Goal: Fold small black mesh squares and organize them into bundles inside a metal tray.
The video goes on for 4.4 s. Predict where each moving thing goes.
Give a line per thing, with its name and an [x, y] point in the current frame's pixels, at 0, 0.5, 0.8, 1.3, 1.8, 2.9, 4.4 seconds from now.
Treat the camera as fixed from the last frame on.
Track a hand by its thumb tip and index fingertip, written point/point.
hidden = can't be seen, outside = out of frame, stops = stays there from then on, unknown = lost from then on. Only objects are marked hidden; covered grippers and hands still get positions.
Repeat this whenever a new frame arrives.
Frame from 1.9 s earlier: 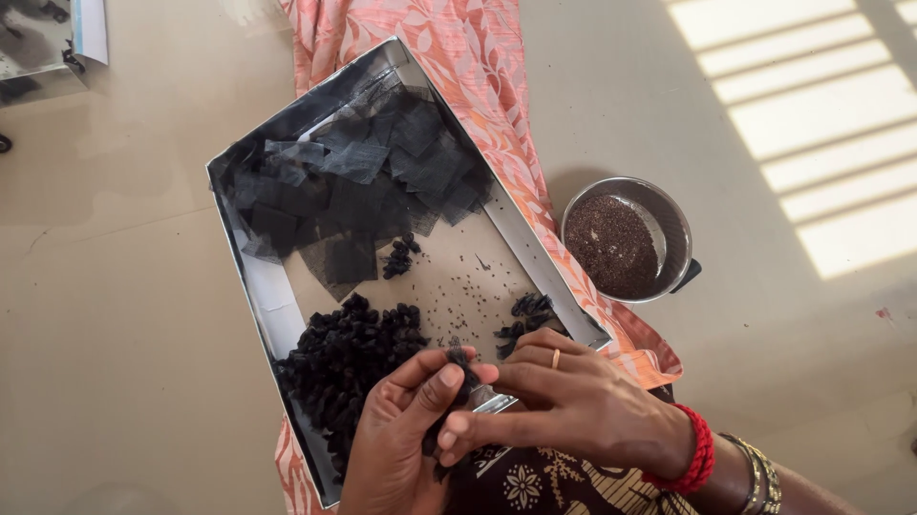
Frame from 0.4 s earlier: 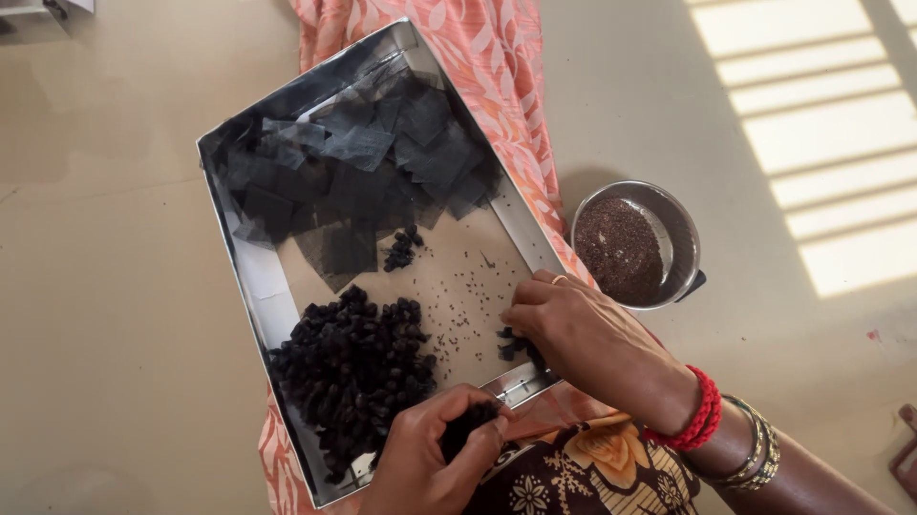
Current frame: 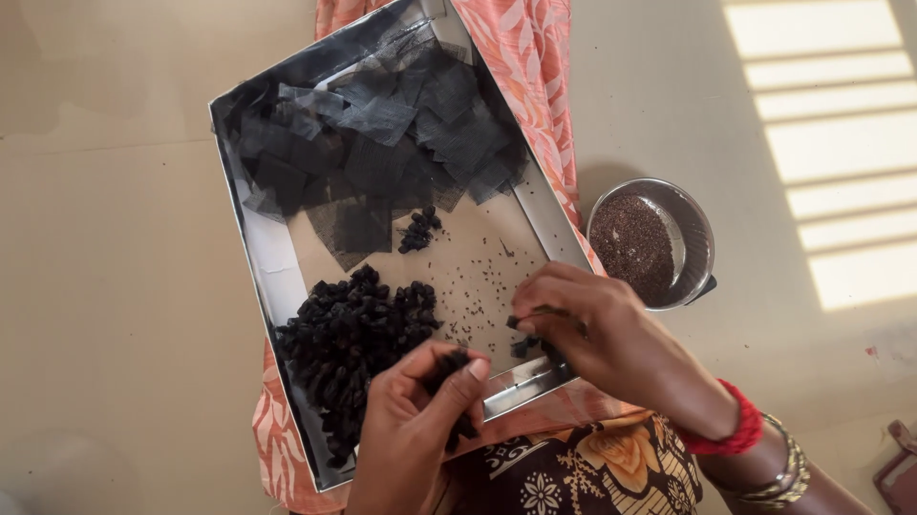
bundle of tied black mesh buds: [450, 372] [448, 369] [455, 365] [453, 360] [454, 370] [496, 369] [493, 367]
small folded black mesh bud: [517, 322] [484, 344] [478, 348] hidden hidden hidden hidden
left hand: [487, 370]/[491, 370] [482, 362]/[488, 350] [483, 364]/[487, 353] [481, 363]/[475, 357] [491, 374]/[482, 365] [505, 377]/[508, 365] [505, 373]/[508, 360]
right hand: [536, 332]/[524, 323] [505, 355]/[499, 344] [512, 371]/[498, 353] [517, 381]/[503, 364] [542, 381]/[518, 357] [559, 349]/[535, 337] [552, 347]/[540, 271]

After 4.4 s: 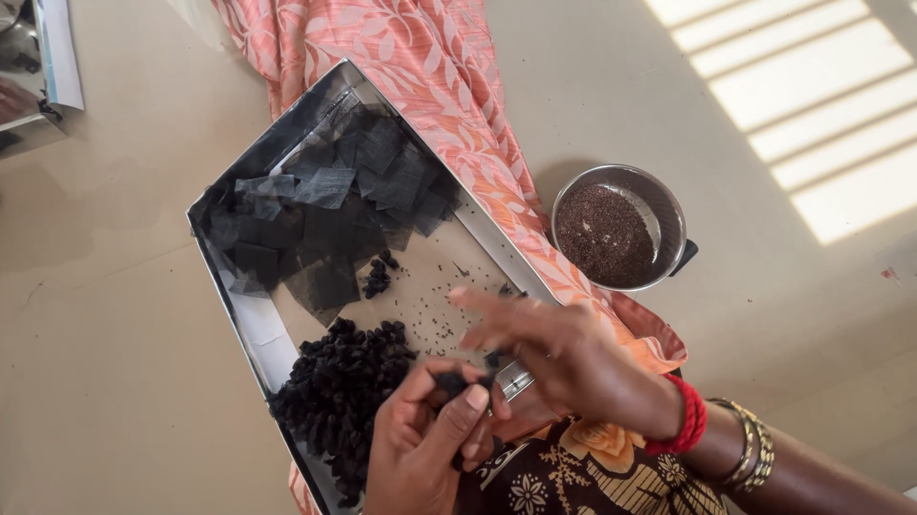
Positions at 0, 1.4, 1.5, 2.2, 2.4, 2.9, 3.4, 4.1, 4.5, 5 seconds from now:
bundle of tied black mesh buds: [458, 383] [428, 378] [428, 374] [441, 377] [428, 384] [389, 401] [483, 438] [424, 383] [423, 382] [420, 372]
left hand: [469, 387]/[473, 374] [443, 379]/[448, 374] [444, 378]/[443, 371] [438, 382]/[447, 372] [426, 382]/[434, 379] [434, 392]/[425, 385] [511, 440]/[515, 432] [455, 369]/[463, 359] [455, 374]/[456, 362] [442, 365]/[441, 368]
right hand: [498, 355]/[473, 288] [511, 415]/[480, 396] [531, 420]/[505, 416] [502, 428]/[454, 400] [632, 313]/[602, 311] [741, 354]/[728, 349] [527, 366]/[508, 335] [476, 355]/[461, 342] [472, 365]/[458, 353] [468, 373]/[448, 351]

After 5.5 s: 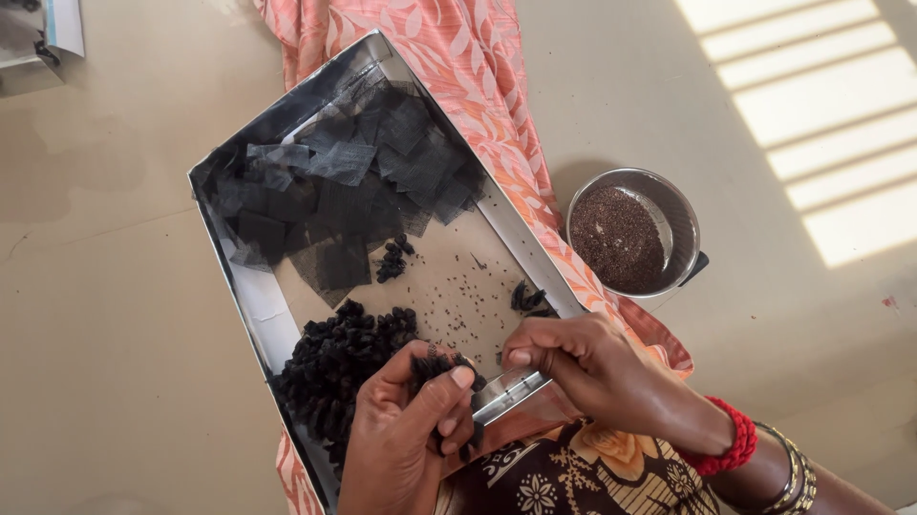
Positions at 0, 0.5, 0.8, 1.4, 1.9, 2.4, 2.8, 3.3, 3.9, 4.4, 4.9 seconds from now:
bundle of tied black mesh buds: [440, 372] [433, 365] [452, 366] [442, 356] [466, 363] [443, 362] [462, 363] [441, 362] [440, 349] [426, 367] [428, 369]
left hand: [462, 373]/[449, 366] [467, 370]/[458, 364] [471, 367]/[474, 357] [458, 356]/[460, 347] [473, 365]/[495, 366] [474, 358]/[479, 353] [471, 364]/[479, 354] [463, 361]/[460, 350] [441, 346]/[456, 338] [431, 364]/[445, 360] [455, 367]/[459, 362]
right hand: [519, 355]/[515, 364] [545, 363]/[530, 368] [518, 426]/[506, 421] [548, 410]/[513, 436] [544, 308]/[513, 298] [556, 299]/[528, 305] [529, 402]/[492, 396] [539, 383]/[532, 400] [501, 425]/[461, 380] [734, 277]/[720, 290] [527, 431]/[495, 408]

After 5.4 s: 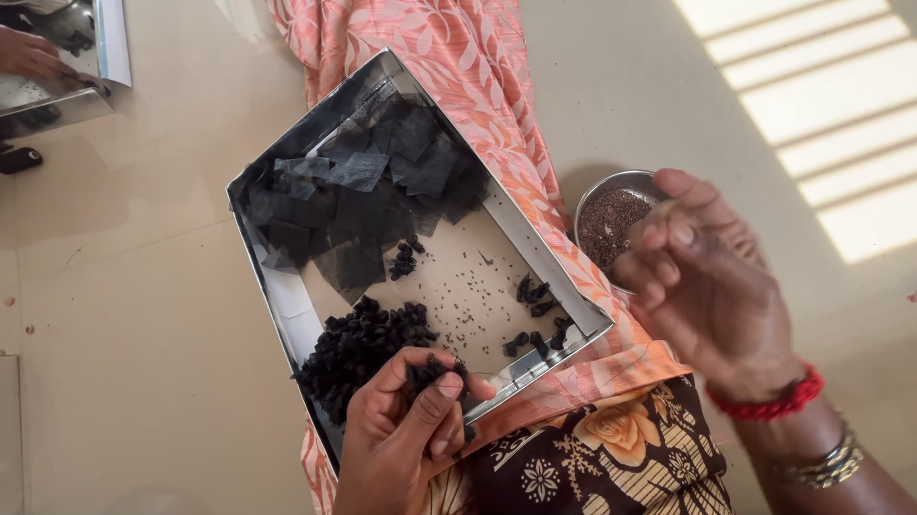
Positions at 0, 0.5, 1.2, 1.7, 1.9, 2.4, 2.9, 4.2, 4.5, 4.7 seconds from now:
bundle of tied black mesh buds: [434, 378] [430, 385] [465, 400] [459, 386] [463, 376] [436, 368] [446, 363] [440, 377] [412, 396] [419, 406]
left hand: [452, 376]/[454, 368] [455, 381]/[456, 374] [488, 397]/[485, 386] [492, 381]/[489, 378] [486, 376]/[490, 373] [463, 367]/[466, 361] [460, 363]/[464, 365] [452, 380]/[456, 375] [469, 406]/[448, 397] [463, 412]/[451, 408]
right hand: [670, 240]/[652, 196] [519, 374]/[477, 352] [714, 313]/[702, 292] [707, 327]/[690, 274] [772, 253]/[791, 235] [535, 407]/[509, 399] [488, 425]/[458, 334] [802, 331]/[835, 363] [822, 360]/[823, 376] [729, 347]/[731, 353]

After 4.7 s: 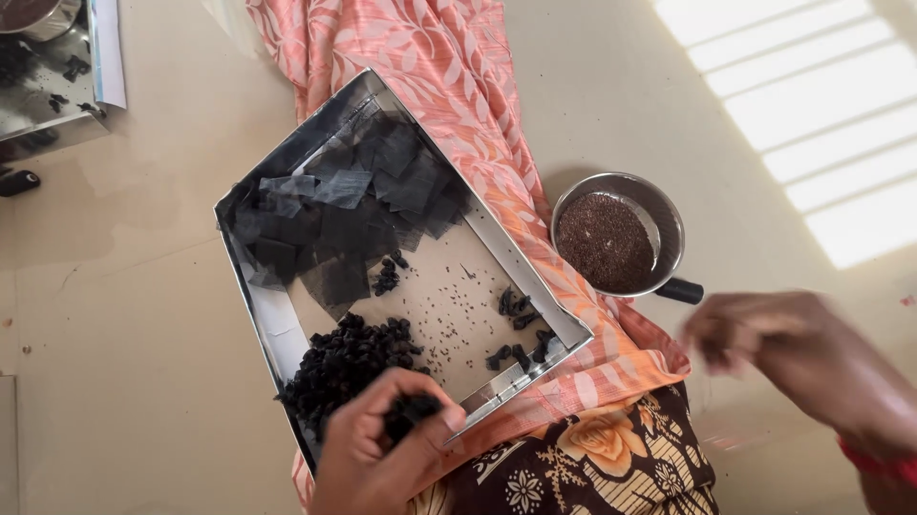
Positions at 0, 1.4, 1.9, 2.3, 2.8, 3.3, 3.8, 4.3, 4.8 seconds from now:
bundle of tied black mesh buds: [410, 413] [418, 389] [404, 387] [407, 377] [438, 385] [416, 378] [410, 371] [439, 381] [408, 366]
left hand: [455, 420]/[443, 416] [453, 381]/[455, 364] [440, 374]/[441, 372] [438, 380]/[428, 372] [452, 386]/[457, 377] [444, 374]/[447, 364] [437, 363]/[435, 358] [454, 379]/[465, 369] [428, 357]/[436, 358]
right hand: [730, 353]/[732, 359] [467, 377]/[456, 366] [476, 385]/[449, 358] [487, 367]/[479, 372] [502, 351]/[473, 344] [500, 419]/[474, 430] [513, 378]/[504, 392] [518, 330]/[485, 319] [506, 399]/[491, 399]

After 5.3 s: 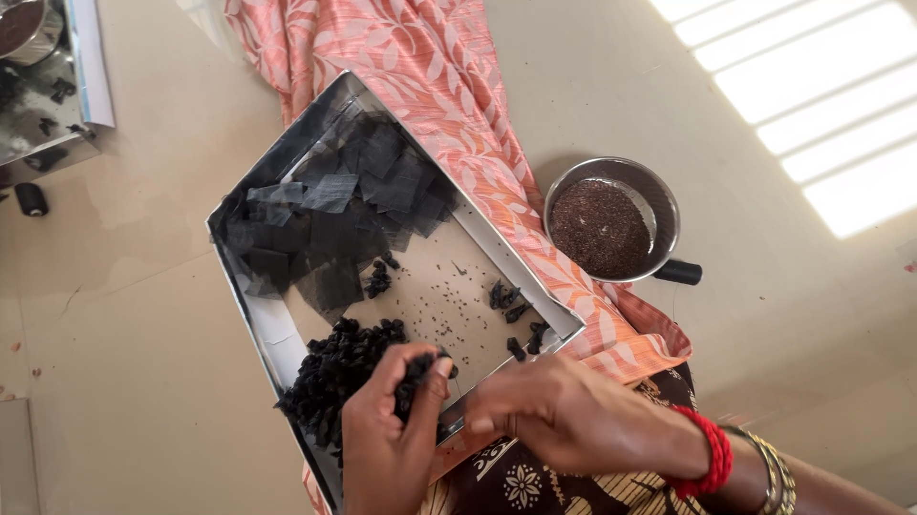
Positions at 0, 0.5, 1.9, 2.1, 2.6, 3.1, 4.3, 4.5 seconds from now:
bundle of tied black mesh buds: [418, 375] [397, 372] [426, 384] [404, 376] [395, 379] [393, 378] [358, 423] [387, 411]
black thread spool: [679, 272] [679, 272] [679, 272] [679, 272] [679, 272] [679, 272] [672, 248] [683, 240]
left hand: [438, 364]/[437, 361] [422, 367]/[430, 361] [442, 377]/[450, 372] [432, 373]/[430, 368] [428, 366]/[427, 362] [411, 371]/[419, 366] [400, 411]/[390, 398] [433, 412]/[417, 396]
right hand: [512, 413]/[490, 418] [497, 407]/[468, 412] [514, 327]/[485, 326] [513, 375]/[502, 382] [467, 418]/[412, 330] [598, 306]/[554, 317] [695, 288]/[666, 276] [540, 361]/[502, 320]

